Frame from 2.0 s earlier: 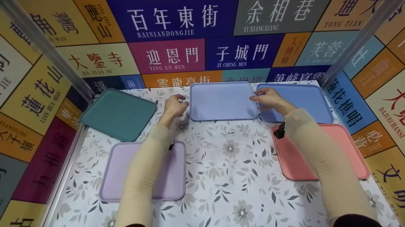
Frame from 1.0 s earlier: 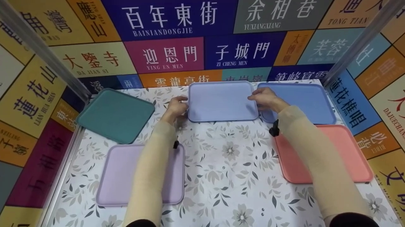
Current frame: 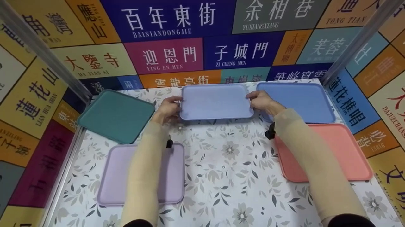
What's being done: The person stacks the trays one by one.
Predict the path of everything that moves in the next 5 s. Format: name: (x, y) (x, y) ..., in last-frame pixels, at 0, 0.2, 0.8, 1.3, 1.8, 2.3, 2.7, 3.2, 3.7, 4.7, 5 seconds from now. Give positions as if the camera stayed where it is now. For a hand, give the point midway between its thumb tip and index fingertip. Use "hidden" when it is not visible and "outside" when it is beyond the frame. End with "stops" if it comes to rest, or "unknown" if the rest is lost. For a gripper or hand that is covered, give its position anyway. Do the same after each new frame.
left hand: (186, 101) (185, 101) (186, 100) (184, 100) (187, 107) (193, 107) (195, 109) (197, 110) (198, 111) (189, 98) (191, 101)
right hand: (252, 100) (251, 99) (254, 99) (254, 97) (255, 97) (253, 102) (243, 108) (243, 108) (246, 106) (251, 105) (251, 102)

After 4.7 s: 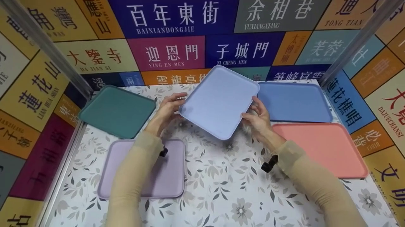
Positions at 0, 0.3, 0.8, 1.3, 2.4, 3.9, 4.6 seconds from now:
light periwinkle blue tray: (220, 102) (218, 105) (217, 106) (217, 106) (214, 110) stops
left hand: (191, 95) (193, 98) (196, 100) (196, 103) (194, 108) (174, 115) (145, 131)
right hand: (251, 103) (251, 100) (247, 98) (243, 98) (241, 103) (217, 117) (200, 133)

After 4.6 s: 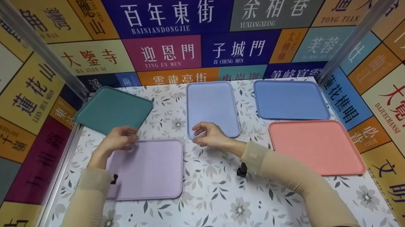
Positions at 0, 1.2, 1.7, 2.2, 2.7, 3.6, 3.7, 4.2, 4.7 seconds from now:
lilac tray: (141, 169) (141, 170) (142, 168) (144, 158) (147, 143) (158, 123) (159, 121) (161, 112) (164, 105)
left hand: (142, 131) (112, 153) (111, 155) (112, 149) (115, 136) (125, 116) (126, 114) (125, 112) (132, 115)
right hand: (197, 133) (183, 149) (184, 148) (188, 138) (192, 124) (200, 104) (201, 103) (204, 101) (202, 96)

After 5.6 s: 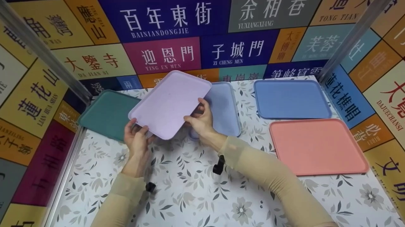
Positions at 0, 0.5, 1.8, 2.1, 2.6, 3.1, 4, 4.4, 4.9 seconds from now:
lilac tray: (170, 104) (172, 108) (186, 107) (194, 105) (208, 105) (213, 107) stops
left hand: (145, 119) (141, 105) (164, 101) (172, 100) (186, 99) (193, 102) (191, 106) (193, 106) (210, 108)
right hand: (195, 106) (199, 105) (216, 100) (223, 98) (234, 98) (239, 100) (239, 102) (239, 106) (250, 106)

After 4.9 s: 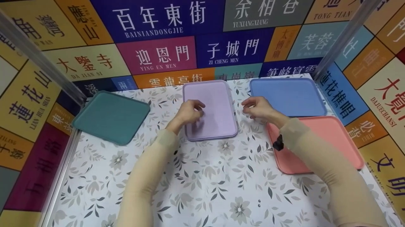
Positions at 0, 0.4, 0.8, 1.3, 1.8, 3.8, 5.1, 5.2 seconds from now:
coral pink tray: (313, 144) (313, 144) (313, 144) (313, 144) (313, 144) (308, 142) (296, 116) (290, 109)
left hand: (206, 107) (219, 109) (231, 115) (253, 124) (268, 134) (273, 130) (257, 110) (254, 107)
right hand: (246, 105) (257, 110) (271, 113) (290, 115) (312, 117) unknown

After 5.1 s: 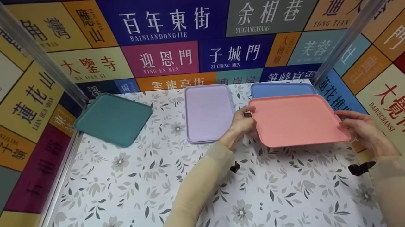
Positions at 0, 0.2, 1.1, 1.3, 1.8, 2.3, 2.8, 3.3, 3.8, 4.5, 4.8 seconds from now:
coral pink tray: (297, 119) (291, 112) (275, 100) (275, 100) (274, 99) (264, 106) (252, 112) (247, 109) (230, 108) (211, 109) (210, 110)
left hand: (259, 114) (255, 110) (247, 105) (247, 106) (243, 106) (231, 96) (230, 97) (223, 101) (207, 102) (191, 106) (190, 106)
right hand: (338, 114) (339, 110) (299, 110) (298, 111) (297, 108) (294, 109) (283, 110) (277, 105) (259, 102) (238, 102) (236, 103)

